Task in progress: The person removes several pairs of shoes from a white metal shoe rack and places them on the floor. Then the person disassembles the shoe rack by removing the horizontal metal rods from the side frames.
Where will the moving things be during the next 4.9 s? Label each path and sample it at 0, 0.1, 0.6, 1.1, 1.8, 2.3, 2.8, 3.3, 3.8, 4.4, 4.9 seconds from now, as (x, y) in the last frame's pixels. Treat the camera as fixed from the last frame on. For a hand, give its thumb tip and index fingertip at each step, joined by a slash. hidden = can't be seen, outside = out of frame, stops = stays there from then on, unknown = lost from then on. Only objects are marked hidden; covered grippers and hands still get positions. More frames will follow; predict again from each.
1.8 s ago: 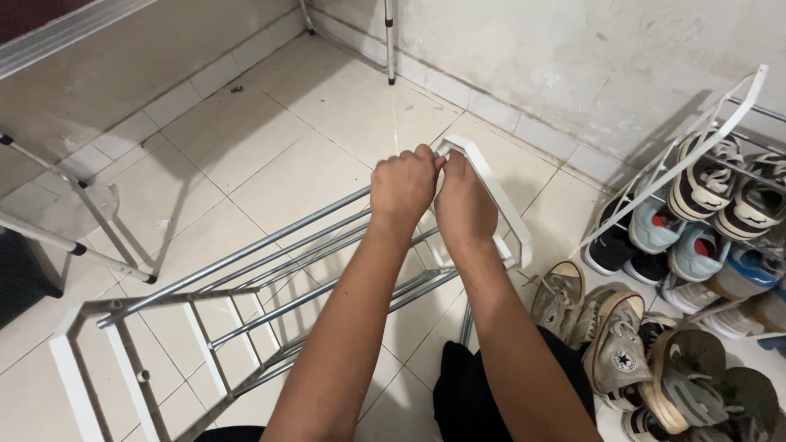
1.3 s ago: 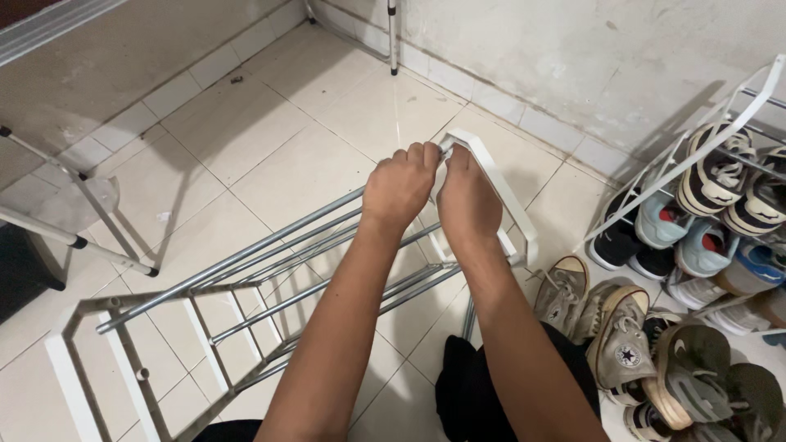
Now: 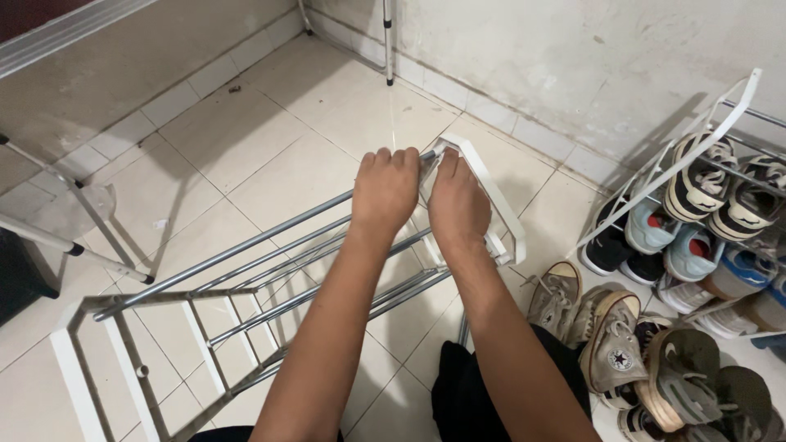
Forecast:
white shoe rack with metal rods: (298, 298) (299, 299) (296, 302) (297, 301) (296, 303) (306, 282) (311, 260) (315, 251) (304, 242) stops
gray metal rod: (267, 235) (266, 235) (267, 245) (267, 243) (235, 251) (222, 244) (202, 237) (189, 234) (228, 243) (425, 243) (530, 215)
left hand: (415, 168)/(410, 166) (412, 174)/(413, 166) (418, 167)/(406, 168) (421, 171)/(417, 163) (403, 165)/(381, 178) (371, 183)/(373, 165) (353, 195)/(355, 178) (347, 197)/(352, 180) (362, 220)/(363, 205) (383, 262)/(361, 258) (477, 289)/(467, 281)
right hand: (446, 176)/(451, 153) (445, 175)/(451, 154) (445, 176)/(449, 157) (443, 175)/(449, 158) (445, 174)/(447, 155) (443, 154)/(451, 131) (418, 159)/(418, 122) (407, 151)/(402, 112) (413, 214)/(404, 207) (515, 224)/(519, 205) (481, 268)/(478, 261)

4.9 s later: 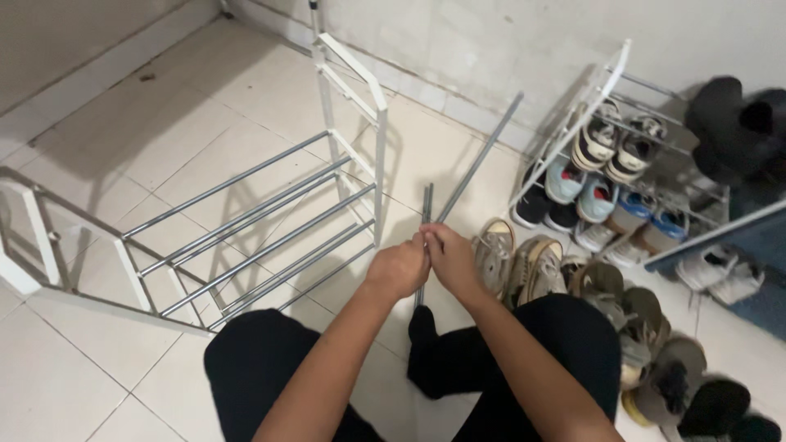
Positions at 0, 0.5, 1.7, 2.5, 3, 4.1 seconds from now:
white shoe rack with metal rods: (239, 221) (239, 221) (239, 221) (312, 215) (321, 210) (329, 207)
gray metal rod: (467, 178) (439, 225) (434, 247) (420, 258) stops
gray metal rod: (270, 248) (270, 248) (270, 248) (326, 244) (340, 238) (349, 235)
left hand: (426, 252)/(416, 247) (419, 260)/(415, 256) (405, 268)/(401, 259) (255, 321)/(235, 346) (225, 311)/(196, 297) (227, 301)/(198, 295)
right hand: (428, 232)/(425, 226) (430, 258)/(437, 251) (419, 260)/(422, 256) (302, 270)/(292, 252) (241, 299)/(232, 287) (232, 293)/(240, 284)

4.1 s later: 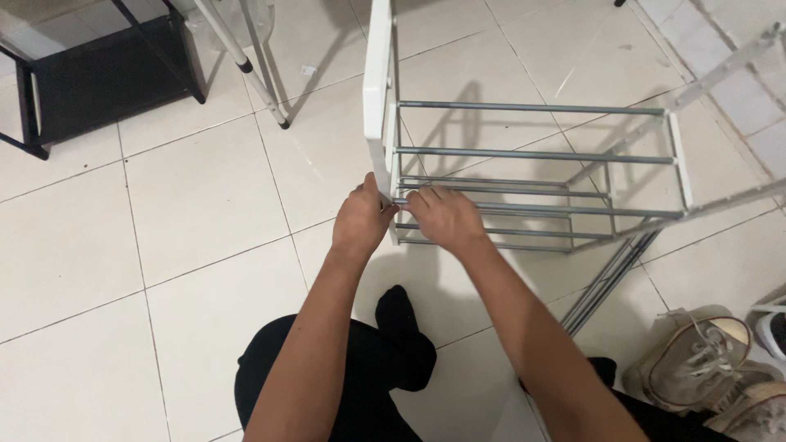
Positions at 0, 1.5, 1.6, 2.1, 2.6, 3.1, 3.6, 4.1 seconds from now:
white shoe rack with metal rods: (531, 166) (544, 178) (546, 179) (547, 178) (546, 173) (555, 176) stops
gray metal rod: (538, 209) (548, 224) (547, 225) (547, 224) (547, 219) (554, 223) (559, 223) (561, 225)

